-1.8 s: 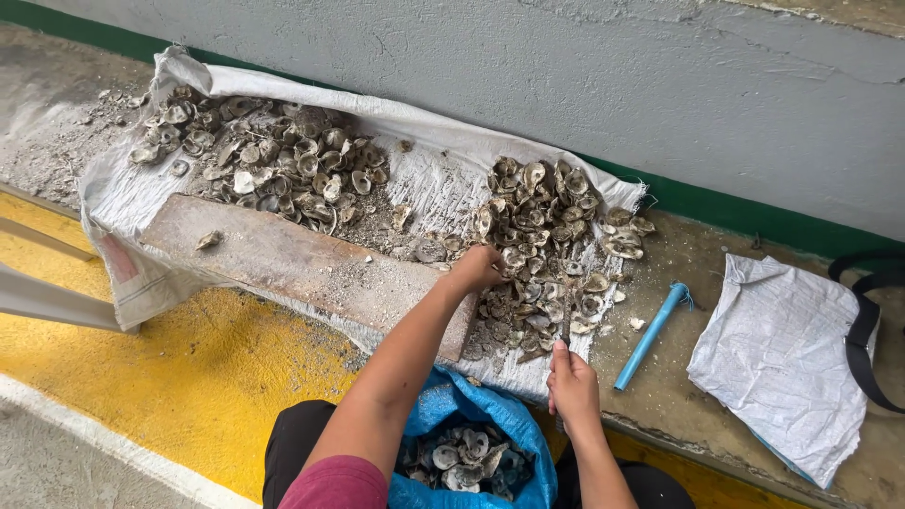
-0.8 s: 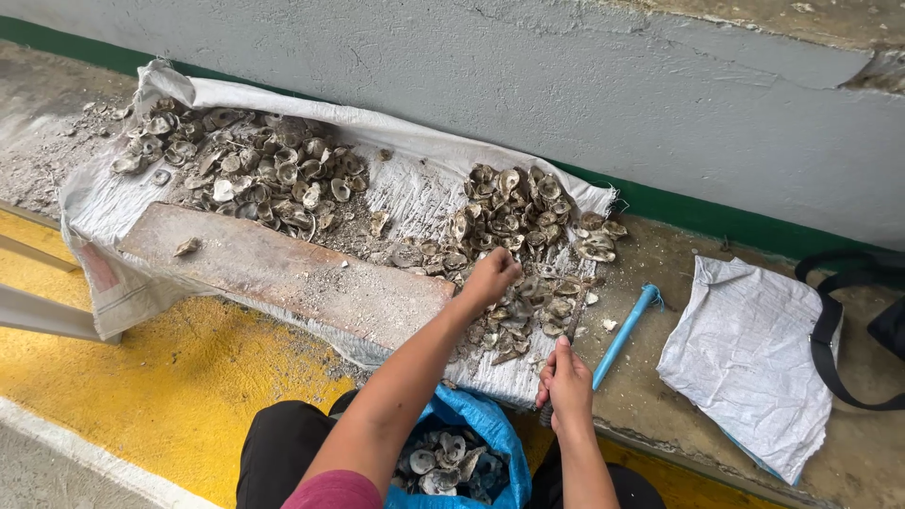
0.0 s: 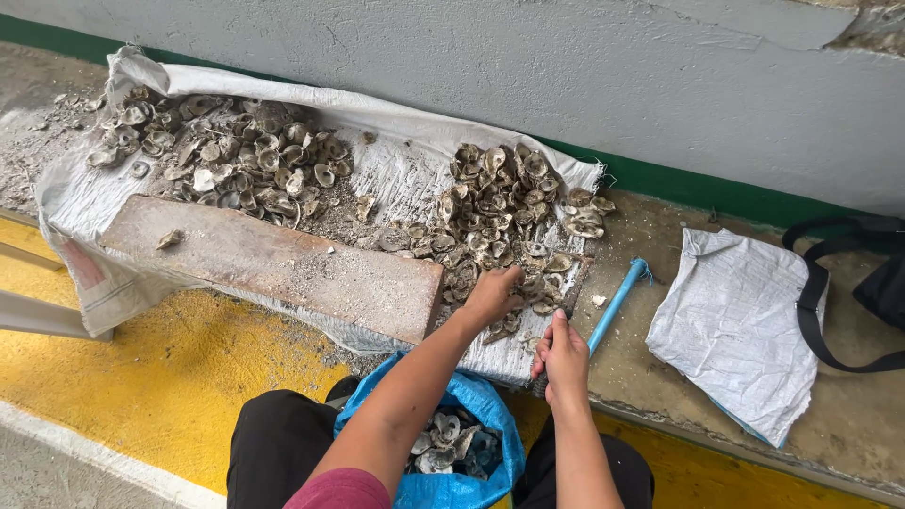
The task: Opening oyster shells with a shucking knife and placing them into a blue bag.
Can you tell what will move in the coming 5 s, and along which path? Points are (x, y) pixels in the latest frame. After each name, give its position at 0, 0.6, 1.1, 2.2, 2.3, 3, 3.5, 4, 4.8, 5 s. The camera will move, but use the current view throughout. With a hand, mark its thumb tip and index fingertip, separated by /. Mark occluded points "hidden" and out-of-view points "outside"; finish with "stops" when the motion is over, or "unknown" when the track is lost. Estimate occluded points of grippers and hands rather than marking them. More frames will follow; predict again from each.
shucking knife with dark handle: (568, 307) (561, 308) (532, 306) (429, 305) (435, 304) (432, 315) (437, 314) (443, 306) (436, 315) (449, 301)
large white and brown oyster shell cluster: (515, 293) (432, 290) (400, 292) (318, 294) stops
left hand: (520, 303)/(521, 277) (439, 283)/(451, 275) (408, 295)/(382, 290) (420, 304)/(395, 301) (420, 306)/(395, 302) (421, 305)/(396, 301) (424, 302)/(399, 299) (421, 302)/(401, 301) (409, 297)/(397, 298) (411, 296)/(398, 299)
right hand: (561, 312)/(548, 337) (548, 312)/(546, 338) (524, 318)/(522, 346) (428, 329)/(449, 354) (426, 318)/(445, 345) (430, 332)/(451, 353) (432, 331)/(451, 350) (440, 327)/(452, 355) (432, 333)/(452, 360) (429, 323)/(444, 345)

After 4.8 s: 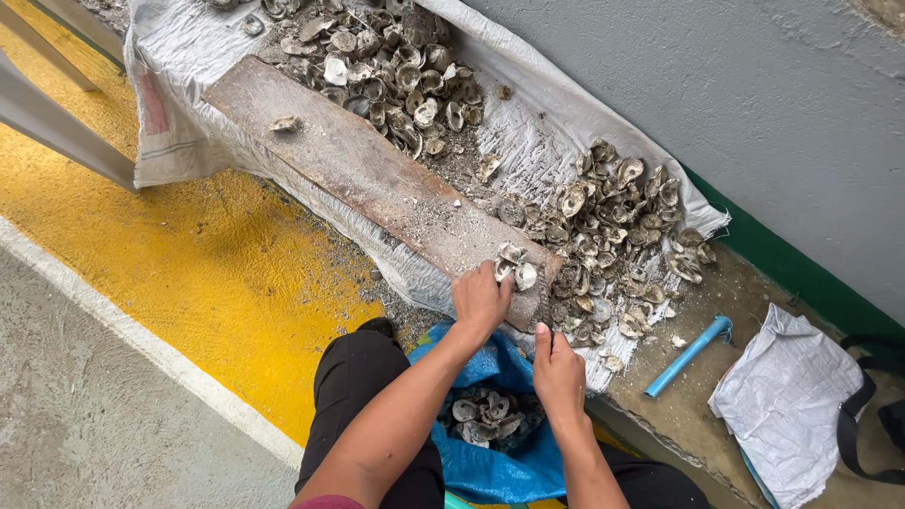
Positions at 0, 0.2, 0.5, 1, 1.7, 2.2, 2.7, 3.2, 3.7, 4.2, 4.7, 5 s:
shucking knife with dark handle: (544, 307) (596, 307) (542, 303) (553, 299) (550, 302) (557, 299) (587, 327) (579, 323) (583, 316) (585, 316) (586, 314) (593, 314)
large white and brown oyster shell cluster: (515, 266) (515, 265) (515, 263) (515, 264) (514, 262) (495, 171) (495, 171) (526, 154) (809, 207) outside outside outside
left hand: (511, 277)/(493, 273) (511, 276)/(493, 274) (512, 276)/(493, 272) (510, 276)/(492, 275) (509, 274)/(489, 274) (502, 273)/(489, 273) (444, 170)/(432, 154) (454, 177)/(450, 146) (541, 198)/(544, 170) (563, 241)/(573, 213) (583, 271)/(577, 234) (606, 291)/(603, 255)
right hand: (541, 325)/(545, 354) (576, 324)/(567, 345) (536, 315)/(539, 338) (546, 313)/(548, 340) (543, 321)/(542, 348) (554, 319)/(552, 345) (580, 342)/(571, 373) (576, 335)/(566, 367) (578, 330)/(567, 361) (582, 328)/(568, 357) (585, 329)/(565, 344) (591, 332)/(572, 350)

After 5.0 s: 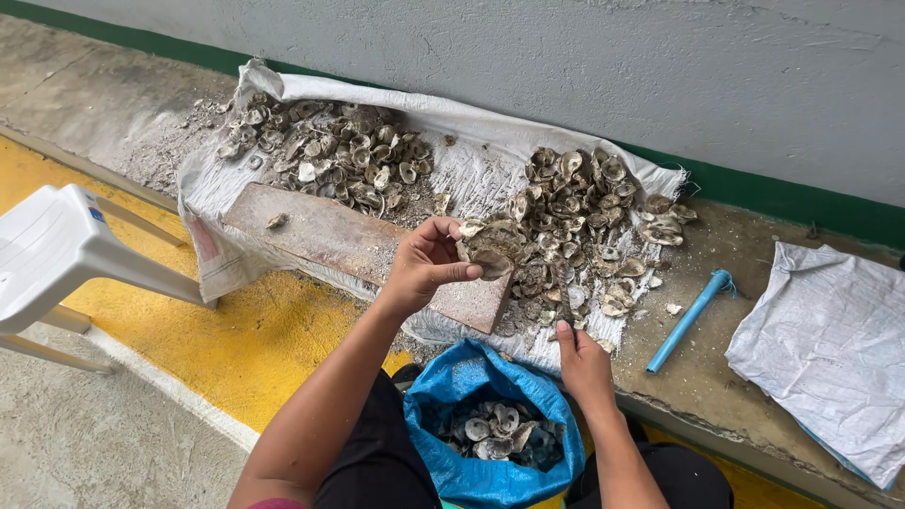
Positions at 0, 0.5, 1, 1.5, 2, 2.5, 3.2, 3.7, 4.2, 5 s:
shucking knife with dark handle: (566, 308) (578, 309) (624, 308) (619, 298) (615, 302) (594, 298) (554, 304) (535, 311) stops
large white and brown oyster shell cluster: (492, 247) (587, 400) (513, 438) hidden hidden hidden hidden hidden hidden hidden
brownish oyster shell: hidden hidden hidden hidden (515, 199) (460, 261) (456, 284) (458, 293) (446, 286) (461, 302)
left hand: (473, 268)/(459, 239) (467, 310)/(444, 285) (480, 440)/(499, 418) (509, 219)/(503, 218) (514, 199)/(509, 197) (441, 263)/(438, 269) (457, 304)/(451, 296) (458, 310)/(446, 274) (456, 302)/(443, 283) (443, 302)/(444, 301)
right hand: (560, 324)/(561, 350) (570, 324)/(572, 352) (610, 317)/(606, 352) (601, 307)/(596, 338) (598, 310)/(596, 342) (578, 307)/(581, 339) (545, 314)/(549, 343) (526, 322)/(539, 351) stops

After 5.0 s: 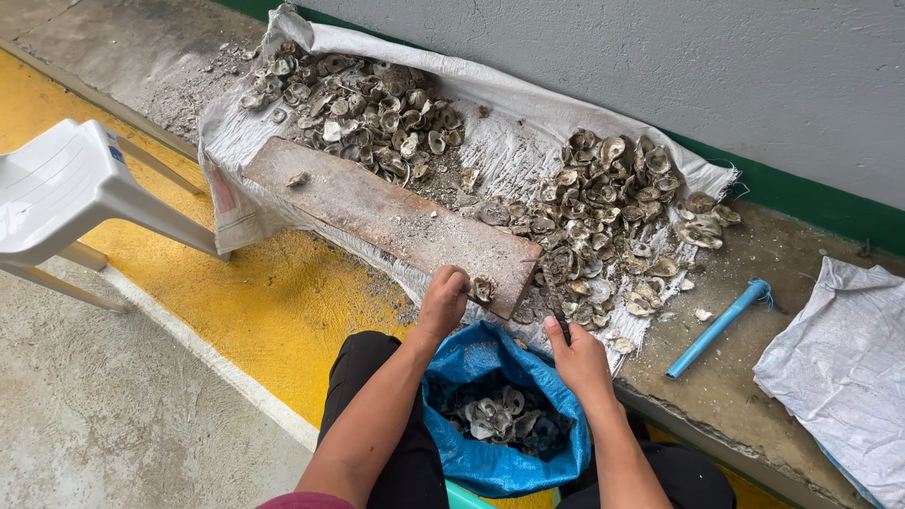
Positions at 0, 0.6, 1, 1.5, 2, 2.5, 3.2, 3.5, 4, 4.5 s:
shucking knife with dark handle: (557, 311) (557, 310) (552, 308) (530, 314) (537, 314) (529, 317) (520, 322) (523, 317) (523, 318) (533, 319)
brownish oyster shell: (482, 288) (474, 276) (479, 267) (486, 271) (489, 268) stops
left hand: (462, 287)/(464, 286) (468, 281)/(460, 275) (473, 274)/(466, 273) (478, 272)/(476, 269) (486, 277)/(485, 278) (486, 264)/(486, 258) stops
right hand: (549, 319)/(560, 350) (548, 320)/(560, 351) (547, 318)/(554, 349) (525, 327)/(536, 357) (530, 324)/(542, 355) (527, 329)/(536, 356) (516, 333)/(527, 355) (518, 333)/(529, 359) (517, 340)/(526, 362) (525, 336)/(532, 363)

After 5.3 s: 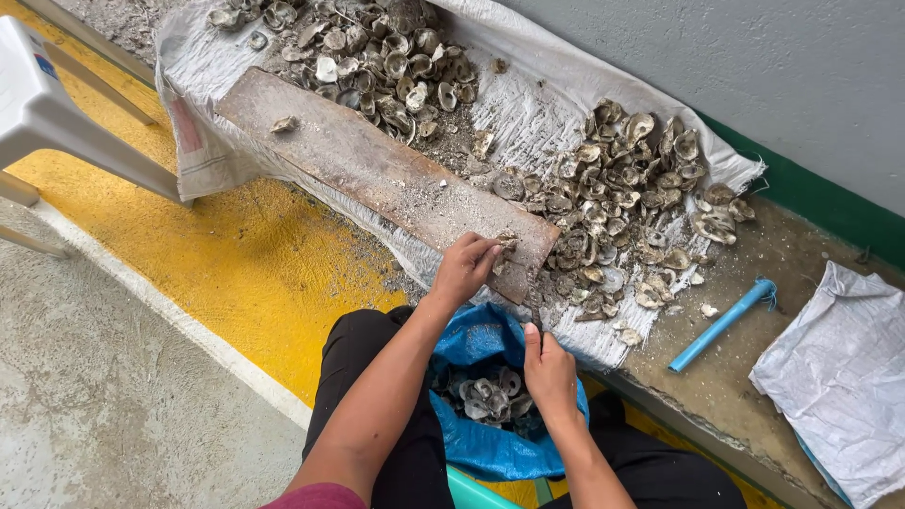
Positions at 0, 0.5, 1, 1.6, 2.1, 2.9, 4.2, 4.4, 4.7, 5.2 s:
shucking knife with dark handle: (534, 308) (536, 316) (539, 313) (554, 312) (558, 311) (582, 306) (723, 315) (714, 315) (706, 310) (657, 299)
small gray-brown oyster shell: hidden hidden hidden hidden hidden hidden hidden (589, 257) (595, 223) (500, 259)
left hand: (499, 252)/(499, 246) (499, 253)/(500, 247) (497, 253)/(499, 248) (500, 256)/(500, 250) (506, 258)/(502, 250) (503, 255)/(494, 247) (588, 278)/(597, 266) (582, 281)/(585, 266) (605, 240)/(607, 222) (496, 256)/(503, 253)
right hand: (531, 329)/(536, 353) (529, 329)/(535, 356) (533, 330)/(539, 361) (542, 330)/(543, 356) (548, 327)/(547, 353) (575, 321)/(565, 354) (714, 330)/(683, 355) (707, 329)/(677, 355) (698, 324)/(670, 353) (648, 315)/(629, 347)

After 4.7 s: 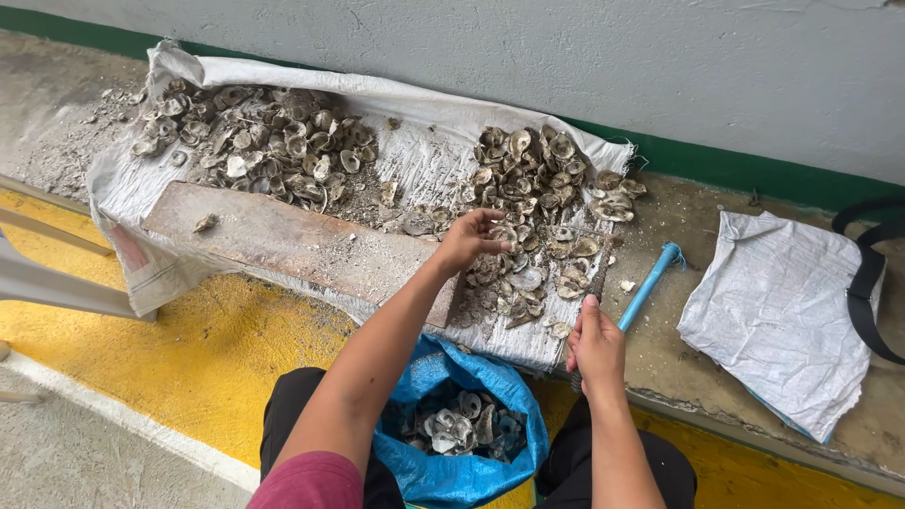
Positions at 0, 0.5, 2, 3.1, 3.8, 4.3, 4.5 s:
shucking knife with dark handle: (597, 283) (557, 285) (468, 316) (471, 316) (467, 322) (486, 314) (470, 320)
small gray-brown oyster shell: (496, 232) (423, 285) (420, 288) (432, 287) stops
left hand: (508, 244)/(508, 228) (419, 283)/(424, 278) (423, 296)/(415, 278) (428, 282)/(419, 287) stops
right hand: (592, 298)/(579, 330) (552, 301)/(547, 335) (467, 333)/(481, 356) (469, 338)/(488, 360) (467, 342)/(487, 364) (470, 335)/(483, 355) (470, 344)/(487, 367)

